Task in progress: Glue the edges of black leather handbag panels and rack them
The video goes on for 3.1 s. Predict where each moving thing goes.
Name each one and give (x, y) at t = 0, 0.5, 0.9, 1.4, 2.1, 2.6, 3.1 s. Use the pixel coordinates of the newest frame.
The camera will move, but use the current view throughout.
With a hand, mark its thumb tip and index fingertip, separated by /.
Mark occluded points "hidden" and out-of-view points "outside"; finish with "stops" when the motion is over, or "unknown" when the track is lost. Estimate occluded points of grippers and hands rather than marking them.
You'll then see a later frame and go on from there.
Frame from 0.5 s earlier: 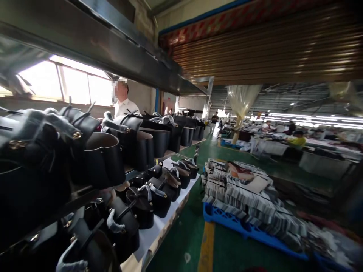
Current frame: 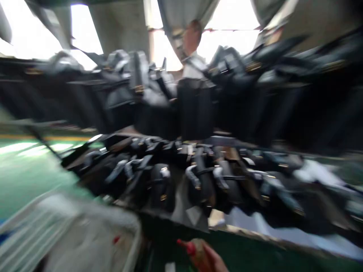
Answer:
glue squeeze bottle with red nozzle: hidden (179, 257) outside outside outside outside outside

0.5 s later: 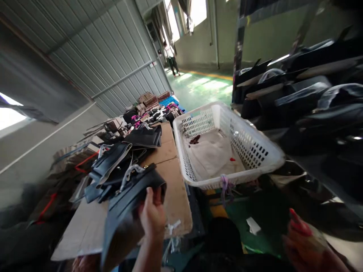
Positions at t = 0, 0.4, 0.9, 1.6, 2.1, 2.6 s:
black leather handbag with wrapped handle: (130, 212) (153, 218) (156, 213) (169, 223) (167, 219) (168, 218)
glue squeeze bottle with red nozzle: (306, 240) outside (241, 260) (199, 231) (246, 236) (246, 231)
left hand: (150, 188)/(143, 182) (146, 209)/(145, 200) (148, 202)/(144, 198) (155, 232)/(160, 222) (147, 217)/(164, 200) (151, 214)/(167, 199)
right hand: (315, 239)/(305, 229) outside/(300, 263) (247, 252)/(242, 244) (202, 219)/(194, 216) (257, 236)/(256, 227) (248, 229)/(255, 226)

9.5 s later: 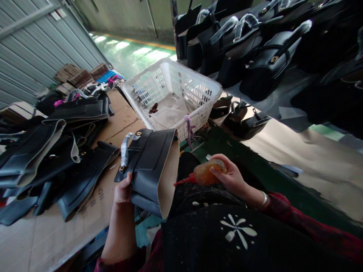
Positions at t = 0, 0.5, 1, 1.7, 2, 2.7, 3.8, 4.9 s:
black leather handbag with wrapped handle: (150, 169) (150, 171) (149, 166) (147, 147) (148, 147) (149, 147) (149, 148) (148, 152)
glue squeeze bottle with red nozzle: (208, 173) (212, 169) (211, 171) (202, 144) (202, 146) (203, 147) (204, 156) (189, 163)
left hand: (132, 172)/(135, 165) (133, 172)/(135, 170) (131, 171)/(132, 164) (143, 165)/(138, 154) (143, 165)/(138, 153) (144, 165)/(139, 154) (146, 165)/(140, 155) (133, 169)/(131, 166)
right hand: (209, 168)/(211, 163) (213, 167)/(215, 161) (214, 164)/(214, 159) (205, 138)/(207, 136) (204, 142)/(206, 138) (207, 142)/(208, 139) (209, 149)/(209, 148) (194, 152)/(189, 152)

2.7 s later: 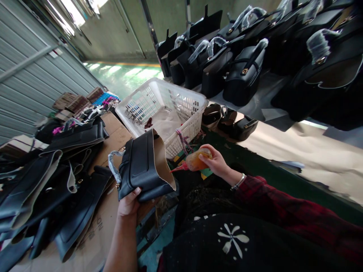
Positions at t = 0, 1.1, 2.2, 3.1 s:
black leather handbag with wrapped handle: (144, 168) (145, 168) (144, 173) (123, 168)
glue squeeze bottle with red nozzle: (196, 160) (199, 168) (184, 178) (206, 158)
left hand: (141, 187)/(136, 175) (142, 187)/(137, 176) (129, 193)/(128, 190) (111, 193)/(110, 183)
right hand: (199, 155)/(201, 151) (202, 161)/(204, 159) (187, 168)/(183, 167) (210, 149)/(205, 149)

